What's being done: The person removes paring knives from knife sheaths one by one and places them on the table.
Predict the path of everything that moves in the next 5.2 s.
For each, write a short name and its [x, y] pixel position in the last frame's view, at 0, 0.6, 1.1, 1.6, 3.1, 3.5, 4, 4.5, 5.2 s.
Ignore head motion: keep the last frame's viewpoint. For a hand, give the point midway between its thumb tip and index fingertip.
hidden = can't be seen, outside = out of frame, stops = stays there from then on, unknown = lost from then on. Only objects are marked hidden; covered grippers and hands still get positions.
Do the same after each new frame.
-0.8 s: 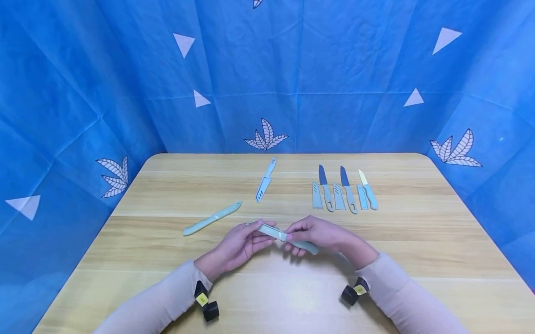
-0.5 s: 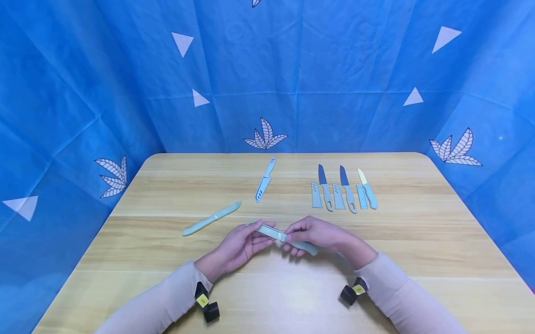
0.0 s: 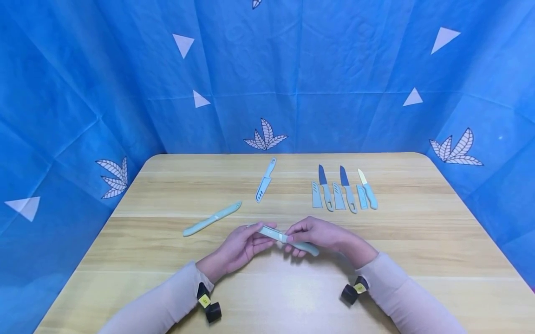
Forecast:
mint-handled paring knife: [293, 240] [294, 241] [294, 241] [294, 240] [297, 239] [298, 239] [299, 239] [301, 237] [303, 237]
small mint knife sheath: [271, 233] [272, 234] [272, 235] [271, 234] [269, 231] [267, 230] [265, 228] [264, 227] [261, 222]
left hand: [265, 226] [266, 227] [267, 228] [266, 228] [262, 225] [260, 224] [259, 222] [257, 220] [253, 215]
right hand: [282, 243] [284, 244] [286, 244] [286, 244] [290, 243] [292, 243] [293, 242] [297, 241] [300, 239]

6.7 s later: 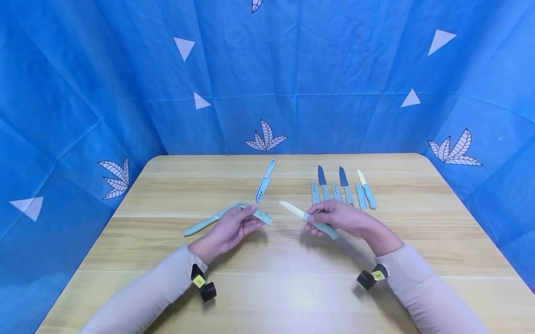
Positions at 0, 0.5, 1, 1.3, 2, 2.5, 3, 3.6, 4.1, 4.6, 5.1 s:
mint-handled paring knife: [309, 219] [309, 210] [308, 205] [308, 201] [308, 196] [307, 194] [307, 188] [306, 184] stops
small mint knife sheath: [262, 216] [265, 212] [269, 207] [270, 202] [275, 198] [276, 195] [278, 191] [281, 187] [284, 185] [286, 186] [289, 188]
left hand: [253, 210] [257, 205] [260, 199] [262, 195] [267, 190] [269, 186] [271, 182] [275, 179] [279, 178] [282, 179] [285, 181]
right hand: [305, 221] [304, 212] [303, 206] [303, 202] [303, 196] [302, 194] [301, 188] [300, 185] [302, 183] stops

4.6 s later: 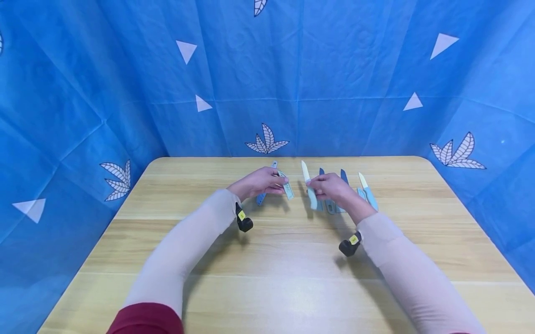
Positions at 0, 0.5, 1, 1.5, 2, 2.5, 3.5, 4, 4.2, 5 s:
small mint knife sheath: [288, 188] [290, 190] [291, 193] [293, 194] [294, 196] stops
left hand: [284, 181] [286, 183] [288, 187] stops

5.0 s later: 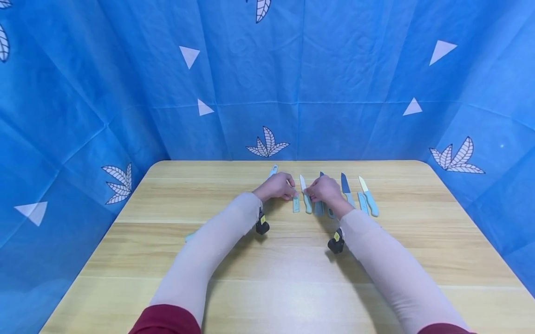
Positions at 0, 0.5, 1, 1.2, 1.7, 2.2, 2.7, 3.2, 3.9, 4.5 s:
light blue paring knife with handle hole: [273, 172] [273, 172] [273, 172] [273, 172] [273, 172] [269, 179] [266, 180] [263, 187] stops
light blue slotted knife sheath: [262, 201] [262, 201] [262, 201] [262, 201] [262, 201] [264, 195] [256, 192] [256, 191] stops
left hand: [292, 192] [290, 189] [281, 188] [278, 188] [271, 188] [265, 190] [257, 190] [251, 193] stops
right hand: [304, 192] [302, 188] [295, 186] [292, 186] [288, 185] [284, 185] [281, 185] [277, 185] [273, 188] [273, 189]

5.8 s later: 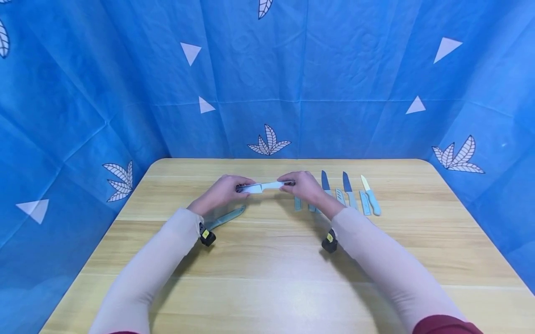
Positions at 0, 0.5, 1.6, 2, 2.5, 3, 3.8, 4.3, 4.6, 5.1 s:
light blue paring knife with handle hole: [265, 186] [265, 189] [271, 206] [273, 210] [274, 213] [274, 214] [276, 217] [277, 218] [278, 218] [279, 223]
light blue slotted knife sheath: [251, 188] [250, 192] [256, 207] [257, 211] [257, 213] [258, 215] [258, 216] [260, 215] stops
left hand: [249, 190] [249, 192] [255, 207] [256, 211] [256, 214] [254, 214] stops
right hand: [275, 185] [273, 189] [273, 209] [273, 212] [273, 215] [274, 217] [273, 218] [275, 219] [275, 220] [275, 226]

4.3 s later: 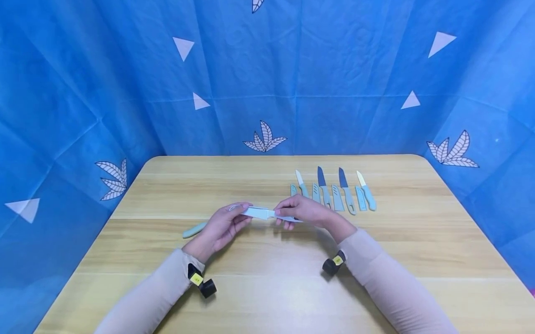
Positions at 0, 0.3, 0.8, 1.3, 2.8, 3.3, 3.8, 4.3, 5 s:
light blue paring knife with handle hole: [273, 214] [274, 215] [275, 219] [278, 223] [282, 229] [282, 229] [283, 229] [285, 230] [289, 230]
light blue slotted knife sheath: [256, 212] [256, 213] [257, 217] [260, 219] [262, 225] stops
left hand: [244, 206] [245, 206] [247, 209] [250, 212] [254, 217] stops
right hand: [271, 216] [271, 217] [271, 222] [273, 225] [278, 232] [279, 232] [280, 233] [282, 233] [286, 234]

